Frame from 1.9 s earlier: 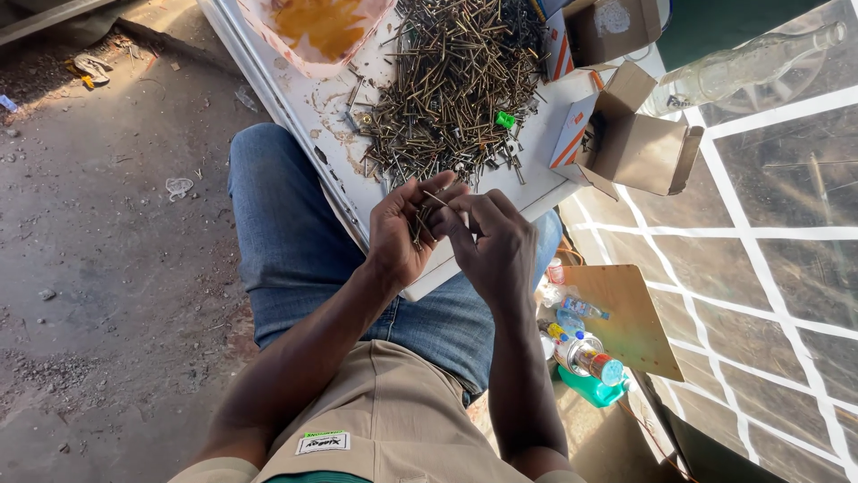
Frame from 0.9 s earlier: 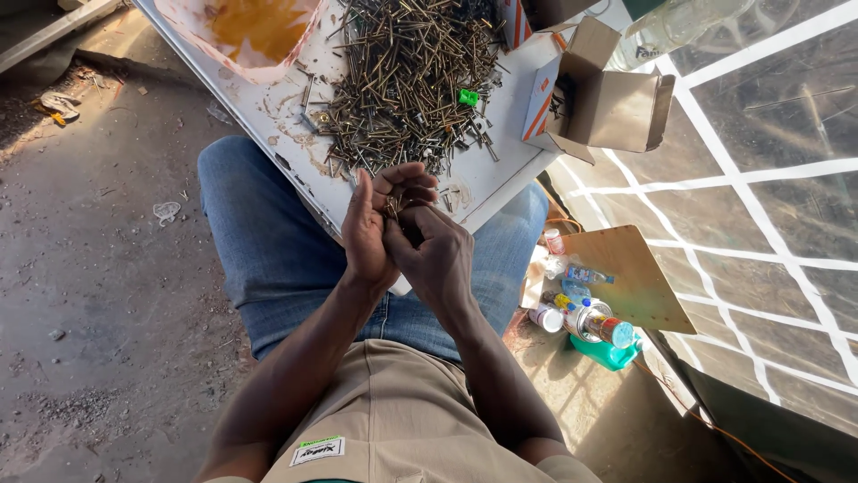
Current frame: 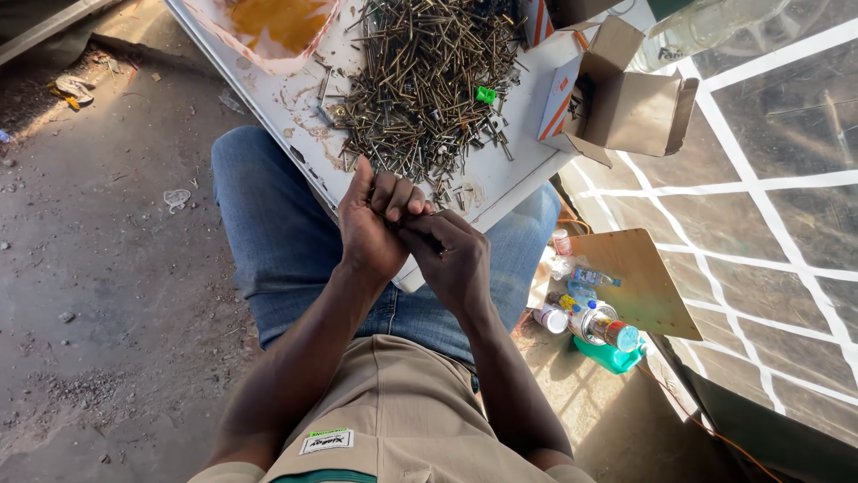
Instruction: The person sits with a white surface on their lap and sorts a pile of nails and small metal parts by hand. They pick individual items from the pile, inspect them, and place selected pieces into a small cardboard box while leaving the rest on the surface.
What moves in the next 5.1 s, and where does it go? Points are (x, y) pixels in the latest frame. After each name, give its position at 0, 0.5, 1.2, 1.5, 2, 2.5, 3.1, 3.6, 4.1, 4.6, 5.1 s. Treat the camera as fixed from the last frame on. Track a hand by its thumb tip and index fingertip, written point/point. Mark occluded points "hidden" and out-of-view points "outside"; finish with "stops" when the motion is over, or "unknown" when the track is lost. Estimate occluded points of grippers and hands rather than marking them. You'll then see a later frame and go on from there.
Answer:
left hand: (359, 159)/(375, 209) (327, 153)/(357, 197) (358, 160)/(410, 159) (353, 161)/(392, 182) (356, 158)/(393, 181) (354, 158)/(405, 162) (357, 159)/(408, 159) (353, 160)/(406, 158) (362, 161)/(410, 159) (369, 164)/(407, 157) (361, 164)/(387, 185)
right hand: (399, 230)/(407, 228) (475, 176)/(480, 181) (423, 192)/(431, 189) (463, 129)/(471, 100) (450, 135)/(455, 132) (460, 138)/(462, 137) (473, 127)/(469, 121) (439, 174)/(434, 169) (397, 199)/(394, 182) (400, 204)/(407, 204) (444, 171)/(443, 177)

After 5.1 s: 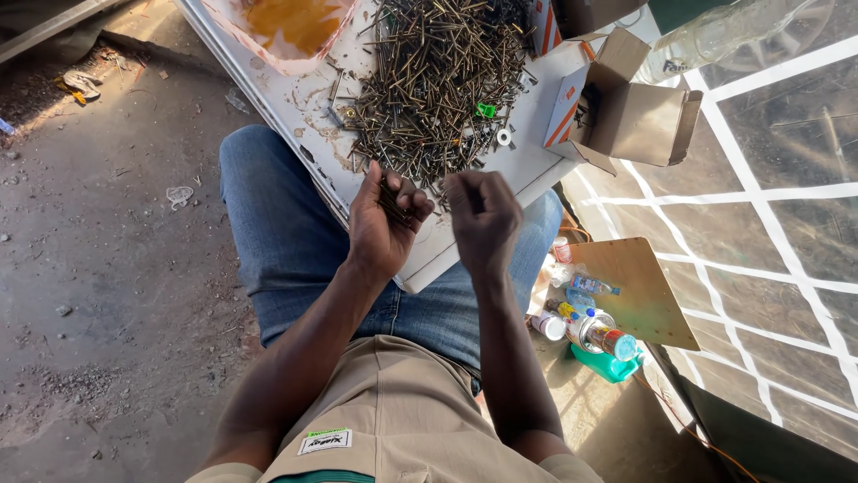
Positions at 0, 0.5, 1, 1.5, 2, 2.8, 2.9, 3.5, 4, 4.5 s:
left hand: (372, 165)/(397, 186) (368, 165)/(406, 177) (370, 164)/(402, 185) (368, 162)/(411, 164) (369, 166)/(411, 171) (370, 165)/(409, 172) (367, 168)/(406, 176) (364, 161)/(407, 160) (366, 167)/(402, 181) (368, 166)/(407, 166)
right hand: (455, 173)/(454, 180) (474, 146)/(477, 151) (435, 158)/(447, 160) (421, 190)/(426, 188) (414, 138)/(434, 142) (438, 143)/(445, 142) (435, 145)/(438, 136) (413, 176)/(406, 156) (408, 144)/(395, 125) (419, 160)/(420, 135)

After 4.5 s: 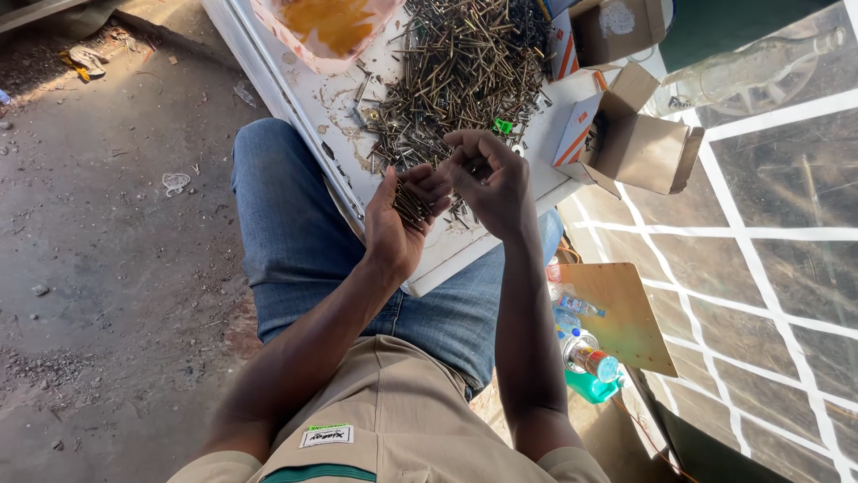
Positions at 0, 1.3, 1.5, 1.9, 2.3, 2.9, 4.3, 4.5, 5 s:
left hand: (390, 167)/(428, 171) (390, 167)/(410, 198) (390, 167)/(422, 182) (390, 167)/(414, 194) (395, 166)/(406, 206) (390, 164)/(410, 200) (393, 164)/(430, 179) stops
right hand: (444, 165)/(447, 141) (438, 170)/(429, 157) (451, 168)/(447, 150) (477, 188)/(473, 168) (492, 164)/(497, 143) (476, 148)/(476, 127) (452, 148)/(450, 127) (466, 147)/(468, 129) (478, 158)/(490, 127)

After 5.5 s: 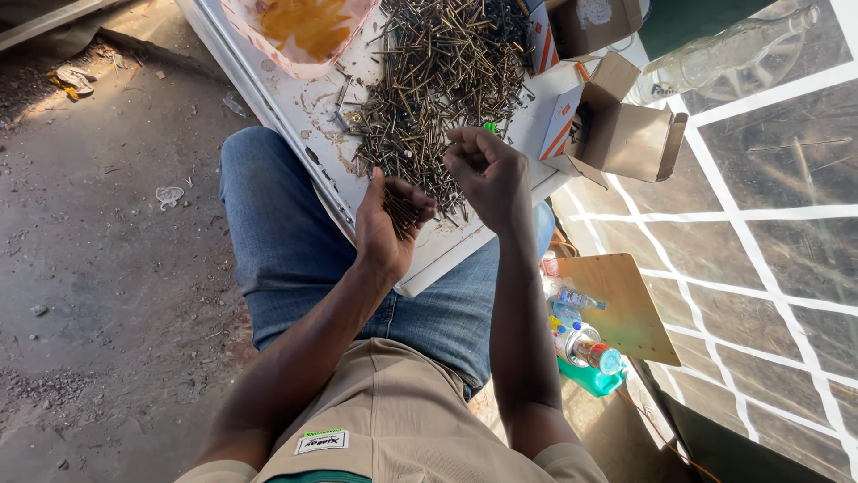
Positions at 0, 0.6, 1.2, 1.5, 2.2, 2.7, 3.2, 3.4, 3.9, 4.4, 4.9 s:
left hand: (372, 171)/(407, 188) (371, 168)/(398, 196) (372, 170)/(412, 175) (372, 166)/(412, 176) (368, 172)/(411, 180) (364, 165)/(388, 206) (365, 162)/(389, 201) (349, 163)/(371, 210) (351, 162)/(384, 200) (355, 162)/(390, 194) (365, 167)/(407, 171)
right hand: (446, 158)/(448, 136) (441, 153)/(442, 127) (426, 190)/(417, 163) (402, 199)/(394, 165) (430, 199)/(425, 187) (404, 238)/(420, 238) (412, 230)/(424, 236) (420, 217)/(424, 225) (427, 148)/(420, 143) (420, 136)/(423, 135) (433, 143)/(431, 140)

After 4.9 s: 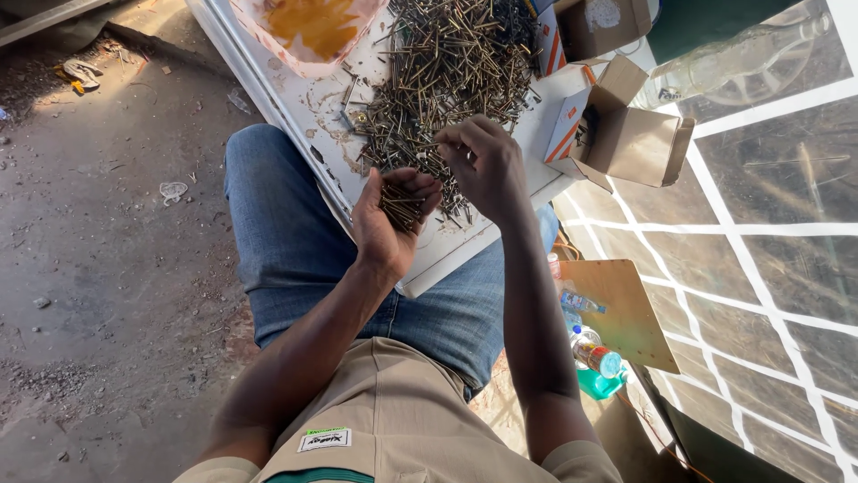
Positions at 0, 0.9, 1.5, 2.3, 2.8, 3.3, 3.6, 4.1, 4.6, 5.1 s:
left hand: (372, 168)/(413, 173) (371, 168)/(408, 186) (377, 166)/(416, 170) (373, 168)/(407, 186) (375, 170)/(416, 174) (375, 169)/(409, 185) (374, 169)/(408, 183) (369, 168)/(412, 169) (368, 167)/(392, 206) (368, 168)/(412, 166)
right hand: (440, 145)/(438, 143) (428, 145)/(429, 138) (442, 151)/(441, 151) (453, 139)/(458, 141) (454, 142)/(458, 136) (447, 146)/(448, 143) (464, 132)/(461, 127) (407, 182)/(403, 171) (446, 161)/(436, 147) (430, 171)/(428, 160)

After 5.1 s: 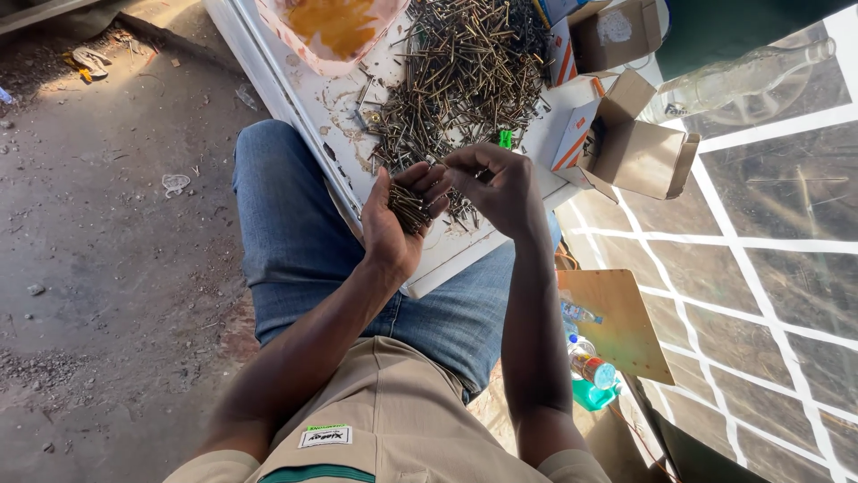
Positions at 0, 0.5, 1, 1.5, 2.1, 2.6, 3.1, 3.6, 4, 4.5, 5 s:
bunch of nails: (409, 207) (406, 208) (404, 208) (390, 195) hidden hidden hidden hidden hidden hidden hidden
left hand: (381, 167)/(424, 168) (377, 169)/(417, 180) (377, 169)/(417, 180) (387, 136)/(397, 173) outside outside (452, 198)/(451, 190) (451, 167)/(458, 172) (454, 203)/(457, 208) (444, 205)/(449, 210) (472, 203)/(457, 202)
right hand: (443, 173)/(442, 162) (452, 136)/(456, 142) (454, 134)/(460, 138) (463, 166)/(469, 179) (473, 168)/(479, 189) (484, 169)/(485, 192) (499, 198)/(496, 206) (496, 215)/(503, 216) (478, 184)/(484, 185) (530, 198)/(530, 177) (497, 197)/(491, 179)

